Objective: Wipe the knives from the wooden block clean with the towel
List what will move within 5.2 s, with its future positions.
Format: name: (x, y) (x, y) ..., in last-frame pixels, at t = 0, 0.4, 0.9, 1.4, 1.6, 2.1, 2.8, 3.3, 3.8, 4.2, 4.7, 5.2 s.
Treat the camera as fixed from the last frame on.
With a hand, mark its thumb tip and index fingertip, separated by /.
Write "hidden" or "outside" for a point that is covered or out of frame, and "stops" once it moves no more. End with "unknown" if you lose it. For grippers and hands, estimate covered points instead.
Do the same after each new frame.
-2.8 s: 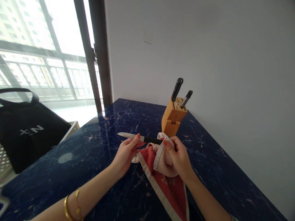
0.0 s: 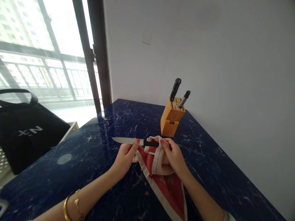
small black-handled knife: (142, 142) (143, 143) (137, 137) (159, 127) (172, 117) (213, 85) (211, 79) (210, 79) (209, 80) (210, 77) (195, 88) (188, 97)
left hand: (140, 140)/(144, 152) (141, 141)/(144, 152) (131, 136)/(133, 143) (140, 136)/(142, 154) (146, 143)/(143, 162) (151, 151)/(140, 168) stops
right hand: (163, 141)/(160, 142) (166, 139)/(166, 146) (158, 148)/(164, 129) (175, 135)/(172, 131) (191, 125)/(188, 122) (233, 81)/(223, 88) (225, 69)/(217, 79) (223, 67)/(216, 78) (224, 67)/(216, 77) (223, 67)/(216, 78) (195, 83)/(195, 88) (190, 93)/(192, 95)

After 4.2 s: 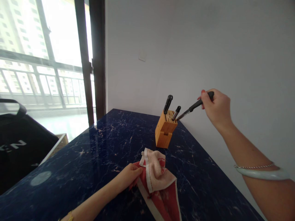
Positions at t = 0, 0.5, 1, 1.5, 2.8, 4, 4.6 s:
small black-handled knife: (193, 107) (183, 112) (179, 116) stops
steel-handled knife: (176, 114) (176, 114) (176, 114) (176, 113) (190, 96) (196, 97) (181, 104)
right hand: (204, 92)/(200, 99) (184, 102)/(185, 105) (180, 109)/(182, 110) (178, 108)/(180, 108) (202, 78)/(201, 81) (213, 77)/(210, 80) (183, 94)/(185, 95)

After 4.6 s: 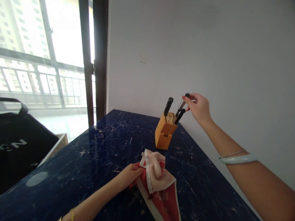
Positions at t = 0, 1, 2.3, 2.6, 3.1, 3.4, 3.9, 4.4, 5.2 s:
steel-handled knife: (181, 106) (176, 116) stops
red and pink towel: (158, 182) (157, 183) (160, 181) (162, 181) (160, 188) (160, 191) (159, 192) (157, 192) (154, 178)
left hand: (145, 167)/(135, 184) (145, 167)/(136, 182) (133, 166)/(132, 167) (132, 167)/(131, 168) (125, 189)/(124, 192) (125, 207)/(120, 211) (142, 191)/(136, 180) (138, 168)/(136, 167) (134, 164)/(133, 162)
right hand: (184, 97)/(185, 98) (188, 116)/(198, 106) (170, 157)/(171, 160) (173, 155)/(174, 159) (174, 156)/(174, 159) (170, 157)/(169, 157) (171, 172)/(170, 171) (166, 170)/(166, 170) (162, 158)/(160, 156)

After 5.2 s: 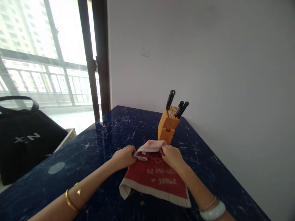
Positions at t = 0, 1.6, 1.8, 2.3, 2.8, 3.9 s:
red and pink towel: (155, 172) (142, 156) (141, 157) (142, 159) (141, 159) (145, 157)
left hand: (135, 157)/(135, 156) (118, 132)/(119, 130) (115, 137)/(116, 136) (112, 150)/(112, 146) (106, 149)/(111, 151) (126, 140)/(126, 138)
right hand: (164, 152)/(162, 151) (168, 157)/(166, 158) (168, 165)/(167, 165) (169, 181)/(165, 181) (167, 172)/(167, 174) (171, 152)/(171, 152)

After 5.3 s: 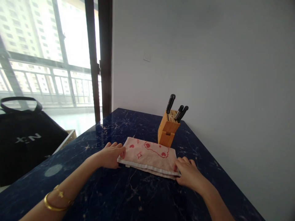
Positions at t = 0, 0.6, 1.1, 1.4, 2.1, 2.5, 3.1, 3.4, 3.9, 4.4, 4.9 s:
red and pink towel: (149, 156) (149, 157) (149, 158) (148, 157) (153, 162) (153, 162) (154, 157) (154, 159) (155, 159) (147, 152) (137, 156)
left hand: (116, 166)/(123, 158) (121, 156)/(122, 154) (117, 162)/(121, 158) (117, 159)/(122, 158) (121, 151)/(121, 152) (128, 145)/(127, 146) (129, 145)/(130, 136) (131, 144)/(134, 141) (153, 170)/(154, 167) (145, 172)/(155, 167) (122, 143)/(124, 149)
right hand: (179, 178)/(176, 173) (178, 175)/(176, 172) (179, 180)/(175, 175) (178, 174)/(175, 173) (181, 164)/(179, 165) (178, 162)/(178, 165) (179, 158)/(178, 160) (178, 159)/(181, 158) (179, 159)/(180, 162) (154, 136)/(158, 138) (128, 142)/(132, 142)

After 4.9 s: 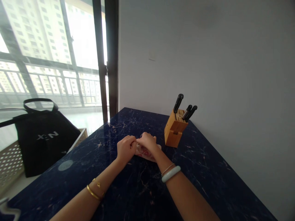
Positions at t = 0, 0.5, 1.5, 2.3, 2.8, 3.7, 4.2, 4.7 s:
red and pink towel: (147, 153) (148, 151) (149, 151) (154, 150) (174, 157) (195, 160) stops
wooden knife block: (175, 129) (175, 129) (175, 129) (185, 129) (190, 132) (189, 131) (190, 132) (192, 134)
left hand: (133, 142)/(135, 147) (137, 140)/(134, 146) (135, 148)/(137, 138) (140, 149)/(140, 141) (160, 154)/(159, 144) (184, 142)/(180, 136) (188, 148)/(183, 139) (189, 153)/(184, 141)
right hand: (137, 140)/(141, 140) (163, 150)/(166, 154) (178, 139)/(189, 131) (177, 138)/(194, 132) (193, 139)/(205, 136) (203, 145)/(201, 143) (198, 143)/(194, 142) (200, 146)/(195, 145)

